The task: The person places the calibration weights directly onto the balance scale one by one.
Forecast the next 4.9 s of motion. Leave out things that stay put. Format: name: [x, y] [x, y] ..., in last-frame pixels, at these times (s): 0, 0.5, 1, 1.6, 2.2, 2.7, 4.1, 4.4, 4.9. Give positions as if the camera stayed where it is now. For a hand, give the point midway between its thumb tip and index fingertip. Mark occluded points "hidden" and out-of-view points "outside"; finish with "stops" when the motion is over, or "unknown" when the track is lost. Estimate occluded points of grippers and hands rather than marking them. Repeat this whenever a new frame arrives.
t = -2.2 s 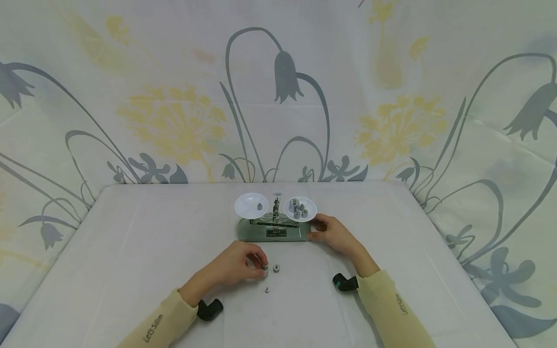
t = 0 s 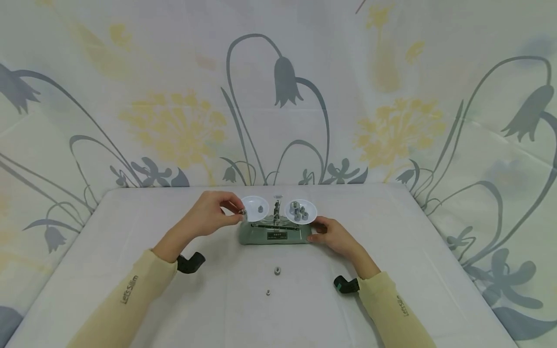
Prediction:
left hand: [246, 216] [252, 211] [255, 210] [255, 208] [248, 208] [240, 217] [262, 271] [270, 282] [275, 289]

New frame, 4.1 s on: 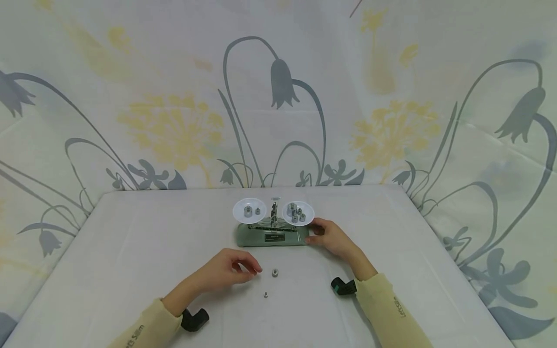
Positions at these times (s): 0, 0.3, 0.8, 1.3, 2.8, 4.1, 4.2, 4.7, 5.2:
small silver calibration weight: [265, 295] [265, 295] [265, 295] [266, 295] [254, 277] [240, 239] [240, 237] [240, 221] [244, 215]
left hand: [260, 273] [268, 284] [272, 291] [272, 293] [258, 274] [244, 240] [243, 237] [243, 221] [246, 214]

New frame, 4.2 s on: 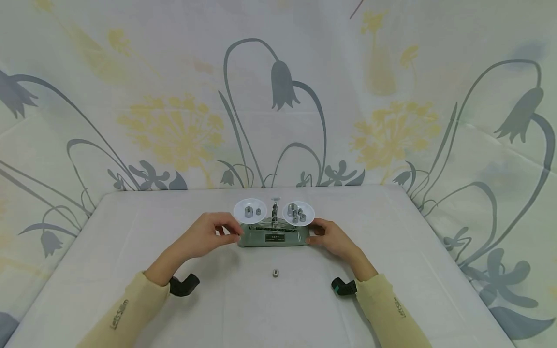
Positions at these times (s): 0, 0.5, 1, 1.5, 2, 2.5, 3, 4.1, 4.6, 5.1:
small silver calibration weight: [240, 237] [241, 221] [244, 216] stops
left hand: [244, 237] [244, 221] [246, 215] [249, 213] [250, 213] [249, 213] [249, 216] [260, 246] [265, 255] [270, 262]

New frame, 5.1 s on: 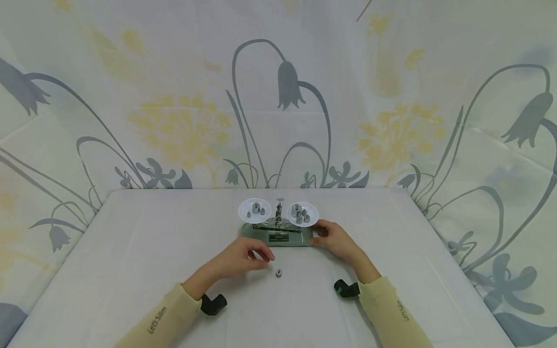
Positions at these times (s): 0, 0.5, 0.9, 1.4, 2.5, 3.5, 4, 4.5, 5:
medium silver calibration weight: [278, 273] [278, 273] [278, 273] [278, 273] [278, 275] [273, 268] [268, 259] [260, 250] [249, 235]
left hand: [274, 261] [278, 266] [278, 271] [279, 271] [281, 275] [276, 268] [271, 259] [263, 249] [251, 236]

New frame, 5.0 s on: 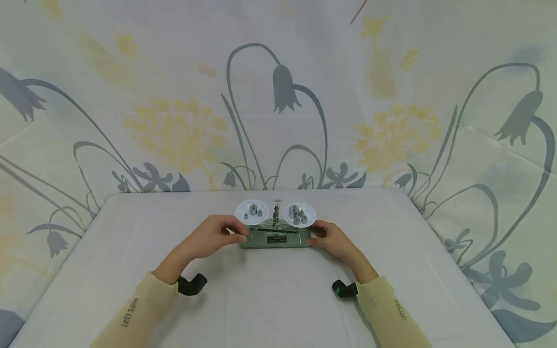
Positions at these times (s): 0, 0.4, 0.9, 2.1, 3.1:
medium silver calibration weight: [246, 237] [241, 227] [243, 219] [248, 216] [250, 216]
left hand: [249, 237] [244, 227] [246, 218] [250, 216] [253, 216]

